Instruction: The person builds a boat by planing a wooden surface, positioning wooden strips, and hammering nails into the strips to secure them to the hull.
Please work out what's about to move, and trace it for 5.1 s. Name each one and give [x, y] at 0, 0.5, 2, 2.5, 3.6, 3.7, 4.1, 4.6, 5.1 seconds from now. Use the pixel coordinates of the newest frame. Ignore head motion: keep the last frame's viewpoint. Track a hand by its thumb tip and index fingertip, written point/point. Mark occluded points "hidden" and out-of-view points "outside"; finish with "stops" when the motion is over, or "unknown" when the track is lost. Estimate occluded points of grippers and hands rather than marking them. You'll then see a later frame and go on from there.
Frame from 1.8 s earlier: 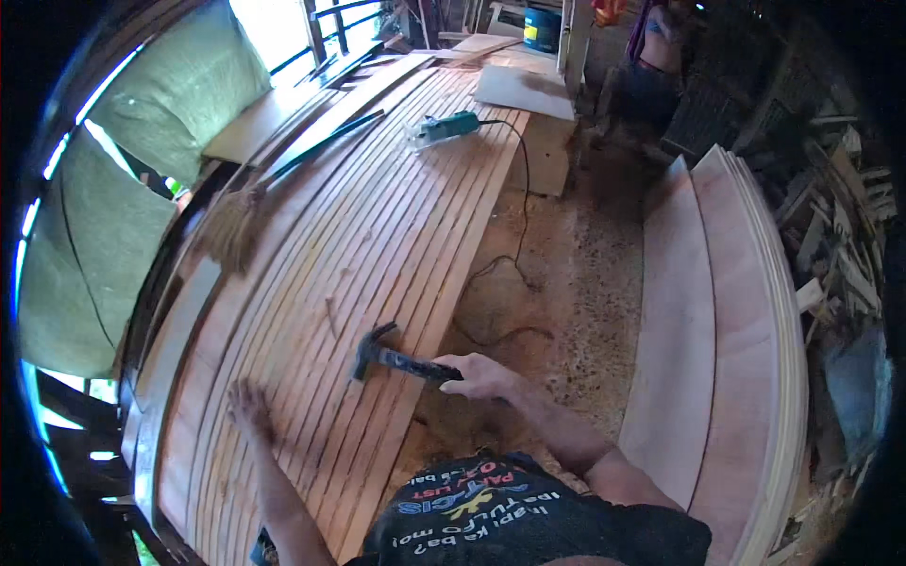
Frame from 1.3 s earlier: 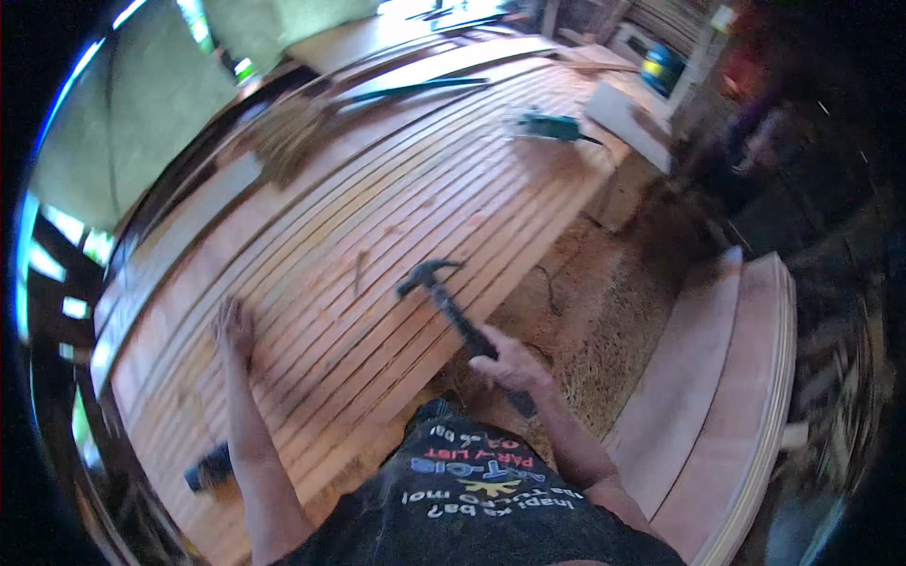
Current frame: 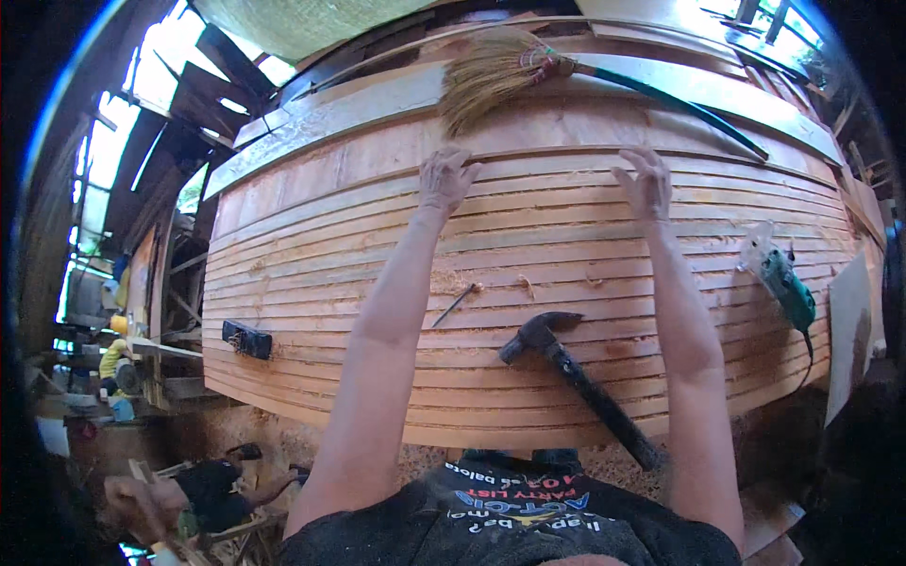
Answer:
long thin wooden strip: [488, 156] [490, 160] [427, 171] stops
left hand: [477, 166]/[468, 152] [479, 160]/[471, 156] [366, 228]/[344, 217] [360, 260]/[351, 246] [273, 450]/[276, 449] [290, 461]/[296, 463] [289, 459]/[297, 462] [221, 370]/[224, 367] [214, 263]/[218, 257]
right hand: [615, 166]/[621, 151] [623, 147]/[626, 141] [548, 164]/[549, 153] [445, 252]/[450, 213] [405, 200]/[422, 182] [319, 227]/[333, 201] [242, 267]/[256, 239] [284, 252]/[301, 229] [273, 250]/[284, 239]

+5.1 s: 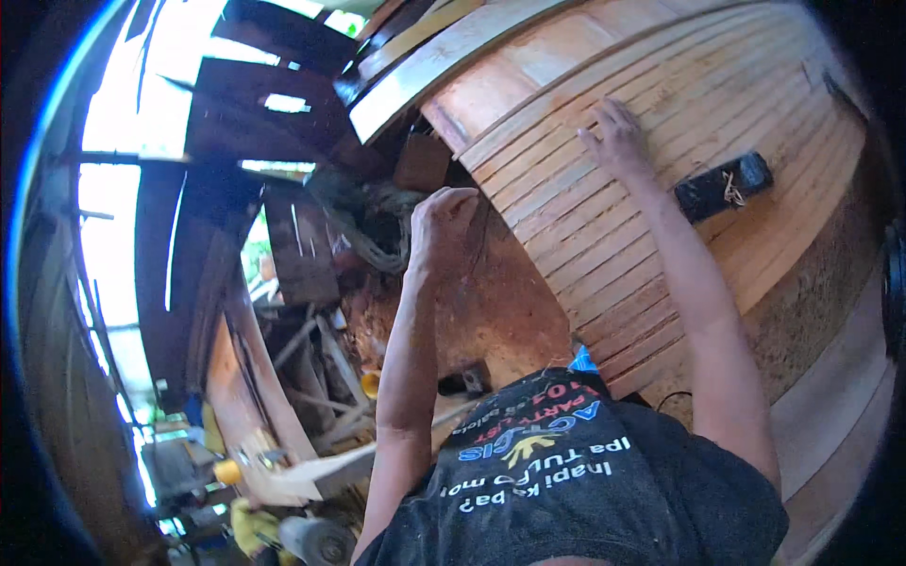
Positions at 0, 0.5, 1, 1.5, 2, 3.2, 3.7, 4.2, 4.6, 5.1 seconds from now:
long thin wooden strip: [665, 28] [664, 34] [730, 12] [720, 16] [715, 24] [695, 23] [688, 23] [670, 27] outside outside
left hand: [471, 198]/[470, 188] [529, 110]/[521, 104] [553, 105]/[549, 106] [559, 106]/[551, 108] [556, 105]/[549, 104] [544, 115]/[536, 115] [540, 118]/[534, 119] [480, 155]/[483, 183] [476, 155]/[470, 180] [474, 154]/[472, 180]
right hand: [583, 127]/[597, 104] [605, 118]/[623, 103] [566, 94]/[590, 94] [582, 81]/[602, 81] [589, 74]/[605, 78] [597, 66]/[608, 65] [584, 76]/[592, 84] [532, 109]/[537, 101] [511, 135]/[520, 122] [510, 133]/[519, 118]

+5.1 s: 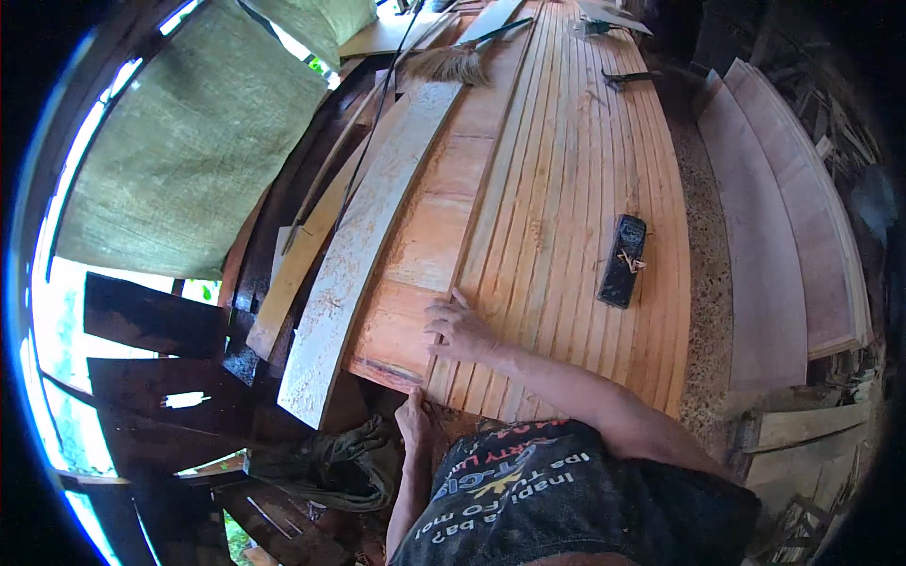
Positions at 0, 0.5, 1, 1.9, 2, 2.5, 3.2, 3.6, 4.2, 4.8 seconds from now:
claw hammer with black handle: [636, 76] [636, 76] [636, 76] [636, 76] [636, 76] [636, 76] [616, 80] [604, 88] [667, 225] [632, 428]
long thin wooden strip: [507, 110] [504, 135] [478, 156] stops
left hand: [415, 385]/[428, 407] [411, 384]/[416, 408] [488, 348]/[462, 320] [463, 347]/[426, 342] [473, 344]/[435, 342] [536, 368]/[495, 378] [542, 370]/[503, 380] [542, 369]/[504, 379] [552, 340]/[510, 349] [482, 401]/[474, 391]
right hand: [431, 348]/[428, 330] [596, 310]/[595, 316] [720, 360]/[713, 369] [714, 273]/[711, 275] [706, 246]/[704, 248] [613, 106]/[612, 106] [585, 97]/[585, 90] [602, 95]/[599, 87] [641, 227]/[631, 216] [621, 421]/[597, 407]

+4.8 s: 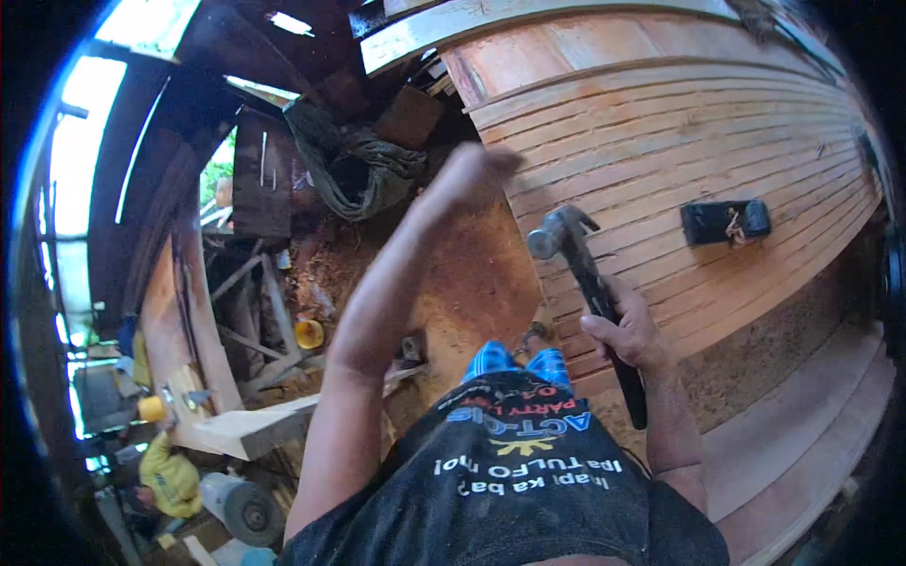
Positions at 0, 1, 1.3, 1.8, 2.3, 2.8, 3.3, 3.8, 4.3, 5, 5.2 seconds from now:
claw hammer with black handle: [599, 303] [448, 195] [445, 194] [451, 196] [454, 191] [474, 247] [564, 297] [570, 323] [570, 321] [568, 317] [574, 338]
long thin wooden strip: [708, 61] [667, 76] [662, 78] [660, 81] [659, 77] [692, 68] [674, 91] [654, 112] [643, 136] [680, 125] [689, 114]
left hand: [512, 165]/[515, 156] [538, 92]/[535, 85] [534, 88]/[531, 86] [534, 88]/[529, 87] [536, 94]/[531, 89] [517, 105]/[508, 101] [443, 181]/[459, 171] [434, 205]/[451, 186] [433, 217]/[449, 199] [469, 212]/[483, 196] [493, 193]/[500, 181]
right hand: [586, 314]/[583, 282] [464, 189]/[466, 194] [458, 183]/[460, 185] [459, 185]/[463, 180] [462, 188]/[467, 180] [469, 260]/[479, 254] [559, 307]/[593, 286] [568, 322]/[600, 310] [565, 318]/[599, 306] [563, 315]/[589, 299] [565, 339]/[591, 321]

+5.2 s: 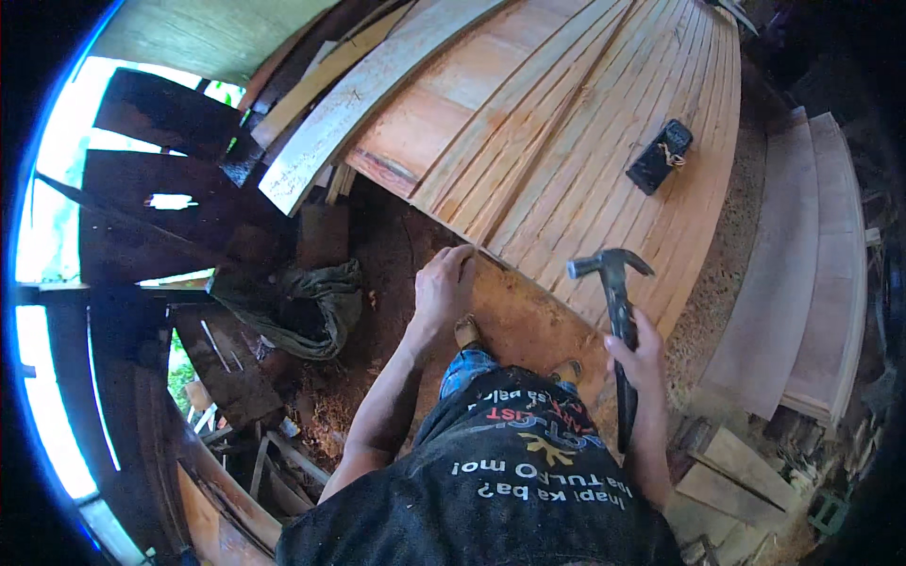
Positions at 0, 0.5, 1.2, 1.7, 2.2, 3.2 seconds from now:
claw hammer with black handle: [623, 331] [687, 385] [712, 352] [720, 335] [759, 139] [722, 72]
long thin wooden strip: [580, 85] [570, 58] [548, 66] [590, 24] stops
left hand: [477, 260]/[475, 247] [461, 222]/[444, 233] [441, 233]/[418, 250] [625, 67]/[606, 67] [654, 56]/[638, 51] [673, 49]/[670, 47]
right hand: [613, 337]/[621, 308] [682, 376]/[688, 371] [702, 332]/[704, 329] [711, 337]/[711, 340] [764, 141]/[757, 126] [676, 39]/[667, 28]

